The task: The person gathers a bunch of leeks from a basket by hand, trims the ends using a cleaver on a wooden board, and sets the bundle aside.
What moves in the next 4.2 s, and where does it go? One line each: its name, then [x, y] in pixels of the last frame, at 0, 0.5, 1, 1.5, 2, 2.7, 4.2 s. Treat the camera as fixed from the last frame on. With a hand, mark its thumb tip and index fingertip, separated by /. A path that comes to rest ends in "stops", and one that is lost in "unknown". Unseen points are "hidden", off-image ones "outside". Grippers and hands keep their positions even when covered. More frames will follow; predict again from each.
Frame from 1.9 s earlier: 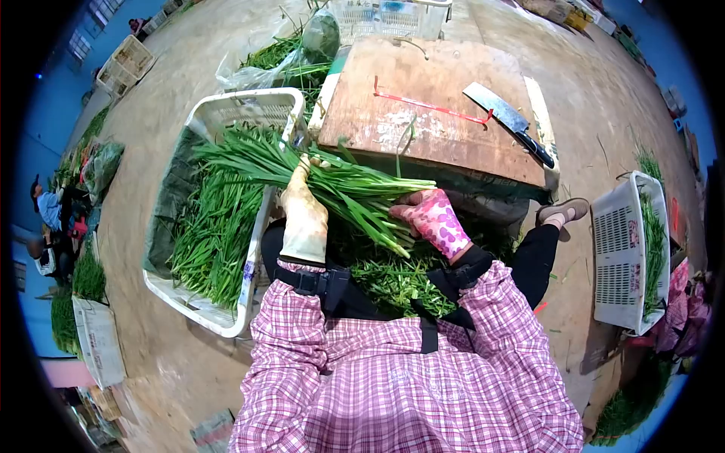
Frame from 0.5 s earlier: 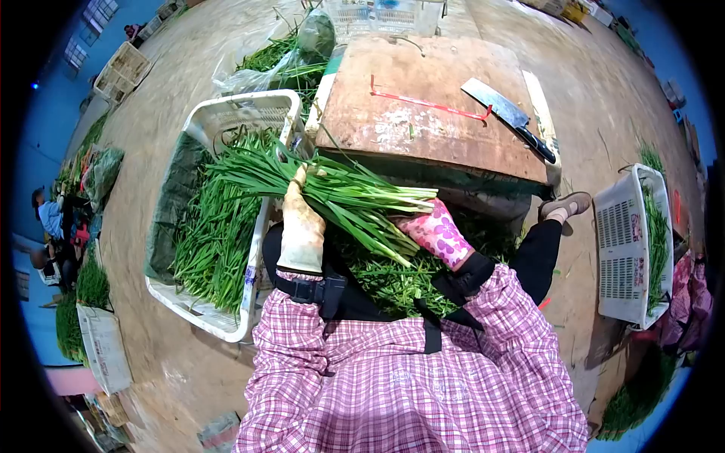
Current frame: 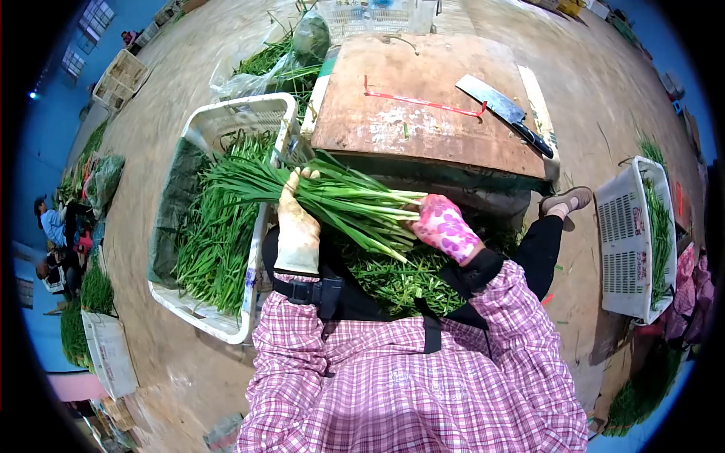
left hand: [294, 172]/[300, 170] [284, 174]/[293, 172] [282, 170]/[290, 167] [290, 170]/[297, 167] [309, 163]/[322, 165] [306, 165]/[316, 163] [290, 167]/[299, 165]
right hand: [406, 220]/[414, 211] [408, 224]/[409, 226] [397, 207]/[399, 201] [402, 213]/[403, 205] [386, 216]/[394, 219] [405, 219]/[405, 215] [443, 215]/[433, 220]

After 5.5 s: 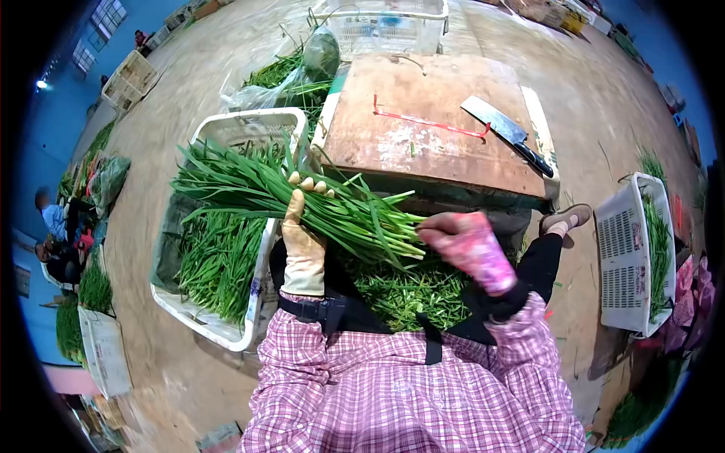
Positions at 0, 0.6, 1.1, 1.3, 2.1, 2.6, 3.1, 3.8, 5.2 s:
bunch of green leeks: [308, 204] [317, 211] [316, 207] [317, 207] [304, 217] [325, 226] [334, 207] [368, 201] [330, 166]
left hand: [296, 193]/[297, 178] [302, 197]/[305, 179] [311, 198]/[313, 179] [317, 201]/[317, 181] [277, 212]/[279, 191] [296, 216]/[302, 189] [322, 185]/[325, 174] [352, 170]/[360, 167] [333, 161]/[349, 147]
right hand: [424, 230]/[421, 228] [435, 222]/[431, 223] [415, 242]/[413, 238] [401, 235]/[404, 232] [476, 220]/[478, 207] [427, 225]/[402, 216] [408, 264]/[391, 232] [403, 274]/[391, 269] [422, 215]/[376, 239]

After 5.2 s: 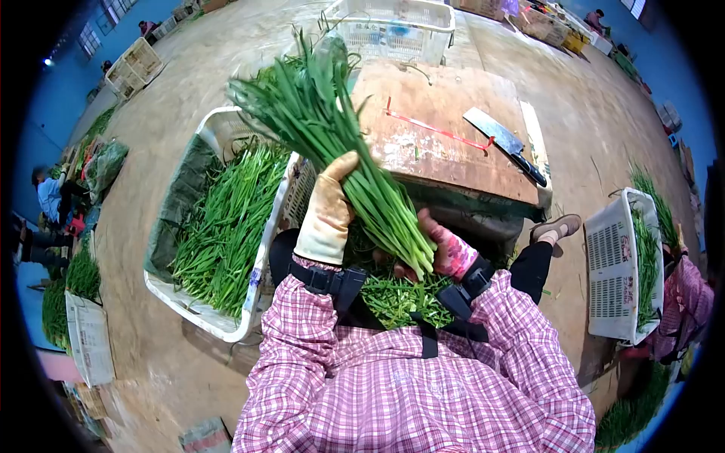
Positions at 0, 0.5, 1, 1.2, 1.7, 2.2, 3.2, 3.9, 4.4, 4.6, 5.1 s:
bunch of green leeks: [346, 159] [312, 156] [322, 160] [321, 160] [328, 162] [338, 164] [325, 164] [339, 165] [334, 160] [310, 156] [321, 165]
left hand: [350, 154]/[364, 143] [312, 137]/[321, 137] [315, 140]/[322, 140] [314, 139]/[322, 137] [321, 140]/[329, 141] [332, 142]/[340, 142] [312, 144]/[330, 143] [330, 146]/[341, 153] [320, 140]/[338, 142] [294, 137]/[314, 136] [305, 149]/[325, 145]
right hand: [429, 209]/[383, 231] [448, 226]/[453, 209] [481, 192]/[478, 190] [454, 211]/[463, 191] [425, 204]/[432, 196] [429, 227]/[413, 214] [460, 214]/[455, 203] [428, 192]/[422, 191] [439, 193]/[433, 192] [459, 232]/[456, 223] [422, 206]/[422, 192]

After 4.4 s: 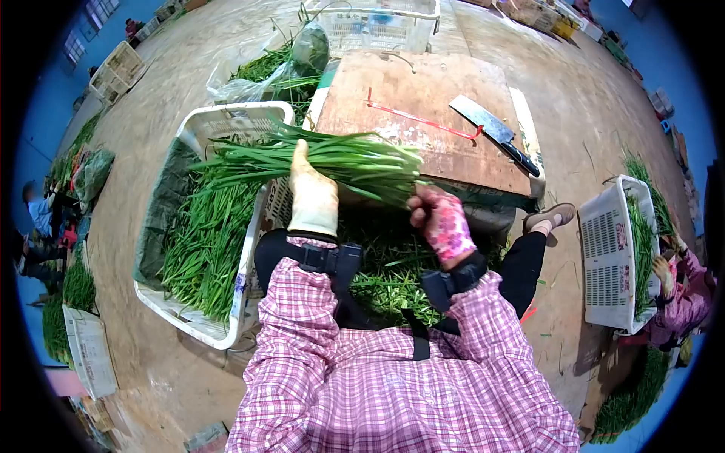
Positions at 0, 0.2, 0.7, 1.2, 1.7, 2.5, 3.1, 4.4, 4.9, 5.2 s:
bunch of green leeks: [312, 159] [288, 156] [298, 164] [304, 173] [301, 163] [271, 157] [395, 51] [489, 104] [431, 79] [400, 97]
left hand: [295, 138]/[316, 139] [269, 137]/[291, 134] [281, 148]/[302, 143] [277, 155]/[291, 141] [282, 147]/[296, 130] [256, 142]/[270, 122] [412, 106]/[402, 71] [412, 56]/[422, 72] [377, 129]/[386, 116] [367, 130]/[376, 116]
right hand: [424, 189]/[418, 188] [447, 229]/[444, 219] [405, 206]/[404, 191] [417, 186]/[421, 153] [407, 204]/[411, 167] [453, 246]/[457, 231] [389, 97]/[390, 70] [500, 152]/[474, 142] [432, 105]/[424, 111] [407, 114]/[419, 135]

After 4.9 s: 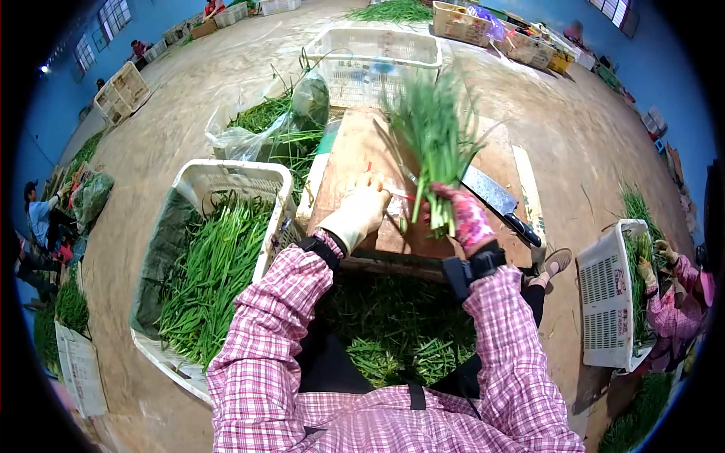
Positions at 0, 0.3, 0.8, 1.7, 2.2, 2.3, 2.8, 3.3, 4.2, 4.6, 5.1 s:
bunch of green leeks: [436, 153] [403, 172] [407, 179] [412, 175] [409, 171] [408, 172] [409, 170] [410, 177] [404, 175] [408, 175] [409, 181]
left hand: [378, 206]/[388, 191] [368, 208]/[378, 192] [356, 200]/[367, 187] [401, 194]/[419, 184] [418, 197]/[427, 166] [416, 201]/[421, 166] [423, 203]/[427, 189] [394, 183]/[409, 164] [392, 206]/[398, 173] stops
right hand: [437, 187]/[428, 192] [410, 197]/[421, 214] [452, 240]/[461, 229] [473, 194]/[475, 199] [419, 213]/[433, 215] [426, 213]/[432, 217] [420, 239]/[424, 227] [423, 241]/[420, 231] [407, 235]/[405, 229] [401, 264]/[404, 268] [428, 246]/[429, 235]

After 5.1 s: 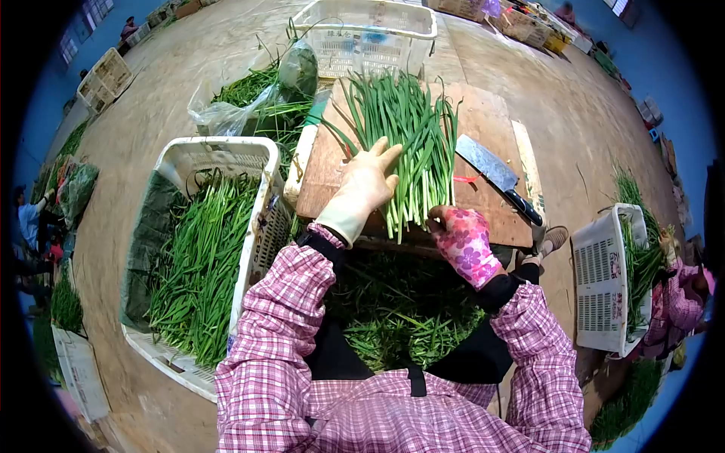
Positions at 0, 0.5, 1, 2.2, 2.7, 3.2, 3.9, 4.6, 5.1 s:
single leek stalk: hidden hidden hidden hidden [346, 271] [380, 208] [455, 184] hidden hidden
left hand: [394, 177]/[400, 145] [399, 182]/[416, 165] [386, 180]/[394, 151] [371, 192]/[379, 171] [368, 278]/[376, 272] [367, 161]/[376, 152] [426, 196]/[437, 182] [396, 192]/[398, 171] [353, 159]/[346, 154]
right hand: [429, 224]/[430, 212] [431, 273]/[427, 269] [412, 206]/[409, 194] [406, 298]/[411, 294] [398, 318]/[396, 304] [425, 331]/[422, 319] [450, 245]/[456, 242] [441, 202]/[445, 189] [467, 176]/[475, 170]

